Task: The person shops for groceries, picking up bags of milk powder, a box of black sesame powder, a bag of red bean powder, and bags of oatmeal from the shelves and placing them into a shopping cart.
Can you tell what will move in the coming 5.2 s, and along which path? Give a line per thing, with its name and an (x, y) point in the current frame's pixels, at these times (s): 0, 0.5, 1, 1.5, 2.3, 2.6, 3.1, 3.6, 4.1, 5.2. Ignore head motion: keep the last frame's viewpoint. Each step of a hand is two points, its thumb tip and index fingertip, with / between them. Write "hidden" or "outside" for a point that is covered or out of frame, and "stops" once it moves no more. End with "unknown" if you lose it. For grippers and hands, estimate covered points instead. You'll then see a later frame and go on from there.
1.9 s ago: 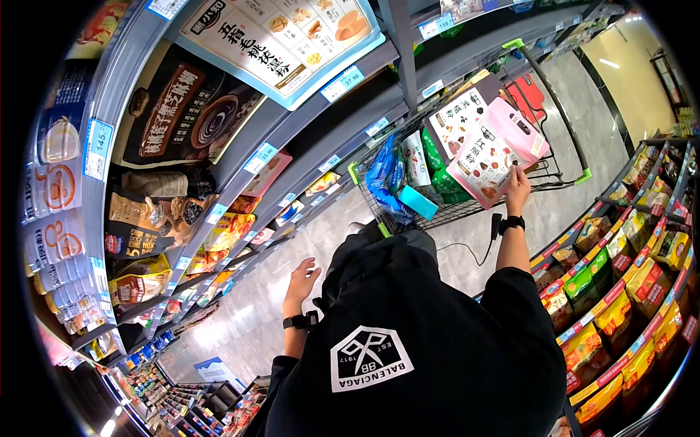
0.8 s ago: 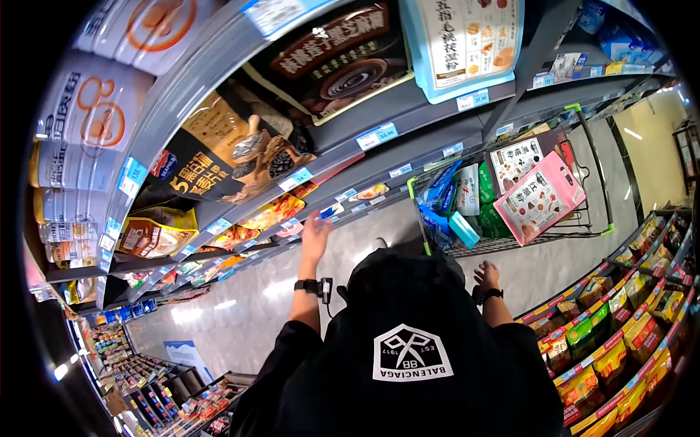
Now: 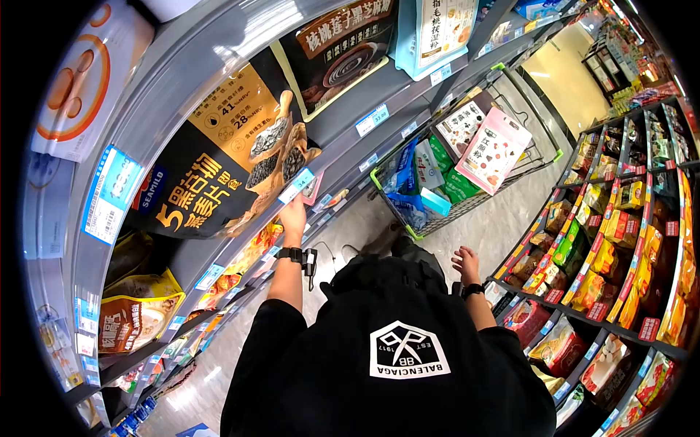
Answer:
pink bag of red bean powder: (313, 188) (398, 193) (470, 180) (480, 157) (483, 135) (446, 144) stops
yellow Seamild oatmeal bag with green band: (258, 245) (258, 245) (258, 245) (258, 245) (258, 245) (258, 245) (258, 245) (252, 252) (248, 257) (388, 197)
left hand: (300, 187)/(296, 184) (358, 206)/(361, 200) (482, 239)/(481, 192) (472, 200)/(455, 173) (405, 247)/(391, 236) (397, 254)/(383, 243) (334, 249)/(319, 244) (233, 258)/(219, 258) (234, 258)/(230, 256) (337, 266)/(332, 241)
right hand: (461, 247)/(460, 244) (429, 217)/(438, 193) (466, 181)/(445, 176) (495, 179)/(483, 169) (481, 154)/(483, 156) (451, 159)/(451, 159) (456, 207)/(455, 208) (453, 223)/(451, 222) (420, 237)/(420, 231) (395, 254)/(389, 229)

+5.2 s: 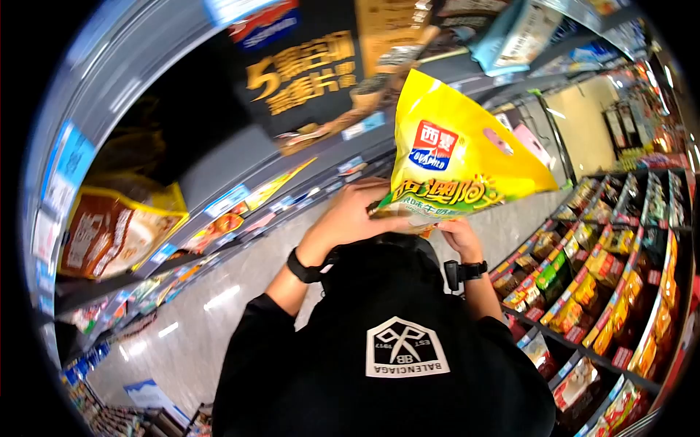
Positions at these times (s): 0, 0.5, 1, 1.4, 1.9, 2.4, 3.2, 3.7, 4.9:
yellow Seamild oatmeal bag with green band: (454, 162) (480, 174) (489, 171) (506, 170) (481, 171) (485, 177) stops
yellow Seamild oatmeal bag with green band: (273, 186) (273, 186) (273, 186) (273, 186) (273, 186) (273, 186) (278, 185) (325, 228) (387, 290)
left hand: (400, 212)/(398, 186) (455, 217)/(454, 186) (394, 227)/(393, 210) (368, 251)/(358, 244) (375, 271)/(364, 266) (318, 243)/(315, 236) (241, 184)/(237, 179) (305, 230)/(306, 229) (369, 299)/(372, 281)
right hand: (436, 223)/(432, 197) (488, 219)/(486, 195) (501, 198)/(504, 190) (504, 183)/(507, 181) (484, 183)/(484, 183) (485, 206)/(486, 206) (443, 314)/(442, 314) (454, 288)/(454, 281) (417, 330)/(426, 302)

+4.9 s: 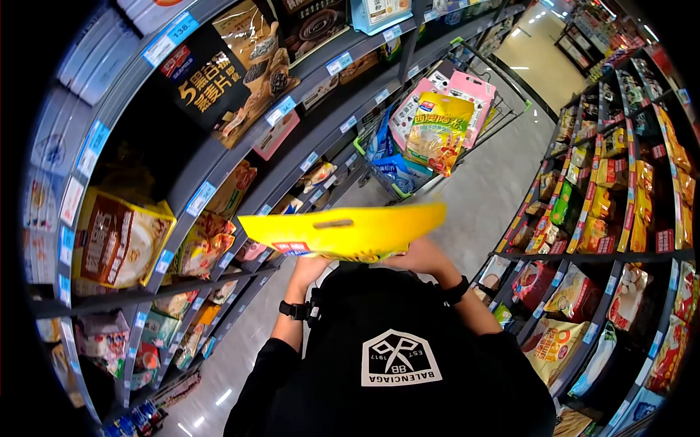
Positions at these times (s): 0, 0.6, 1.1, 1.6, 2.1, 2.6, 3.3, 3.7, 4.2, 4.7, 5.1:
yellow Seamild oatmeal bag with green band: (345, 234) (410, 171) (434, 123) (412, 122) (415, 115) stops
yellow Seamild red date oatmeal bag: (205, 245) (205, 245) (205, 245) (205, 245) (205, 245) (211, 250) (212, 245) (209, 247) (215, 235) (283, 226) (307, 185)
left hand: (339, 254)/(336, 236) (315, 227)/(314, 209) (326, 221)/(317, 214) (344, 227)/(329, 225) (282, 234)/(270, 234) (191, 258)/(181, 264) (193, 256)/(188, 258) (190, 255)/(173, 262) (208, 251)/(194, 250) (240, 247)/(234, 248) (277, 199)/(268, 204)
right hand: (382, 261)/(381, 230) (396, 198)/(404, 190) (431, 120)/(431, 125) (410, 138)/(411, 139) (419, 190)/(418, 192) (388, 218)/(388, 217) (379, 238)/(380, 233) (370, 232)/(371, 227) (367, 232)/(367, 228) (324, 236)/(321, 218) (320, 203)/(324, 185)

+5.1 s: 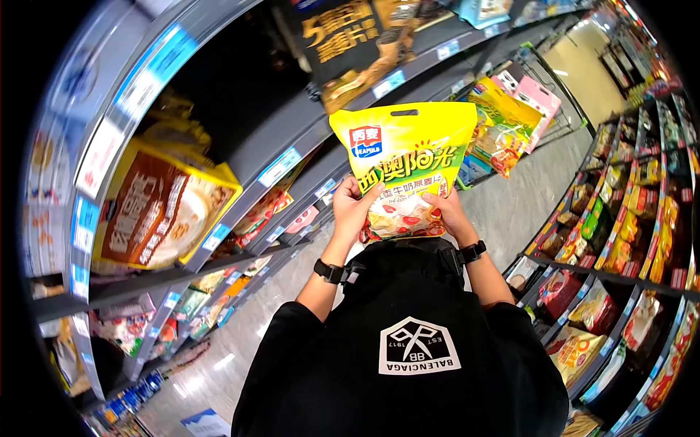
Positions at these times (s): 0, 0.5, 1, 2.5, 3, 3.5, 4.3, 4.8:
yellow Seamild red date oatmeal bag: (404, 169) (436, 166) (503, 137) (493, 150) stops
yellow Seamild red date oatmeal bag: (260, 215) (260, 215) (260, 215) (260, 215) (260, 215) (264, 218) (264, 215) (329, 213)
left hand: (381, 182)/(368, 185) (442, 192)/(436, 173) (417, 212)/(405, 201) (344, 258)/(333, 264) (240, 227)/(225, 231) (228, 235)/(229, 230) (220, 228)/(216, 224) (338, 238)/(333, 236)
right hand: (424, 193)/(425, 173) (470, 192)/(464, 172) (508, 148)/(511, 147) (487, 190)/(485, 194) (481, 201)/(479, 202) (471, 225)/(470, 223) (453, 228)/(451, 223) (403, 219)/(403, 204)

